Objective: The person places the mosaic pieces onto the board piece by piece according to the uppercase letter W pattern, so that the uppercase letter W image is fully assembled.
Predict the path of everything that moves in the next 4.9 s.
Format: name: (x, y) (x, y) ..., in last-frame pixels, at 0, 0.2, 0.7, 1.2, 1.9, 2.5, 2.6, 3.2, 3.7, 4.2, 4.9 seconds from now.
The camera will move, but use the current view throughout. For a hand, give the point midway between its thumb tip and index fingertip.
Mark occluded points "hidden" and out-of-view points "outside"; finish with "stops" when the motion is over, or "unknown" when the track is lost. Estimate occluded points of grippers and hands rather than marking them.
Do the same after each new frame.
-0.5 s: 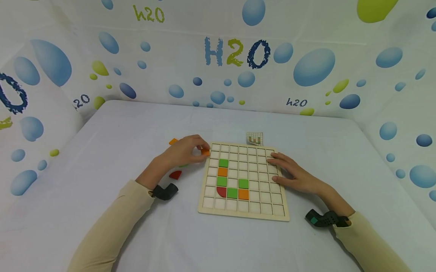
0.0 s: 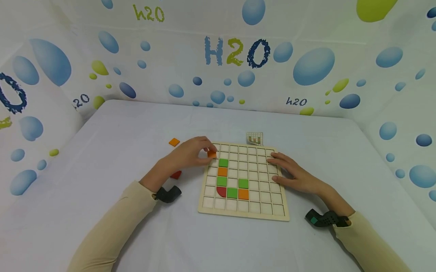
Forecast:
orange square mosaic tile: (212, 155) (214, 156) (221, 161) (228, 165) (235, 168) (239, 171) (239, 172) (243, 173) stops
left hand: (208, 157) (212, 158) (218, 163) (224, 167) (233, 171) (236, 174) (236, 174) (239, 176) stops

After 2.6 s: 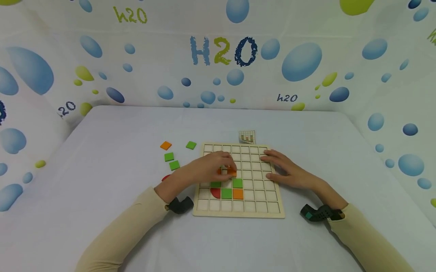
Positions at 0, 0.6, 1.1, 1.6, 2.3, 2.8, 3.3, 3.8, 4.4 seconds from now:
left hand: (228, 175) (232, 176) (232, 179) (234, 177) (233, 178) (226, 170) (218, 165) (210, 159) (203, 153)

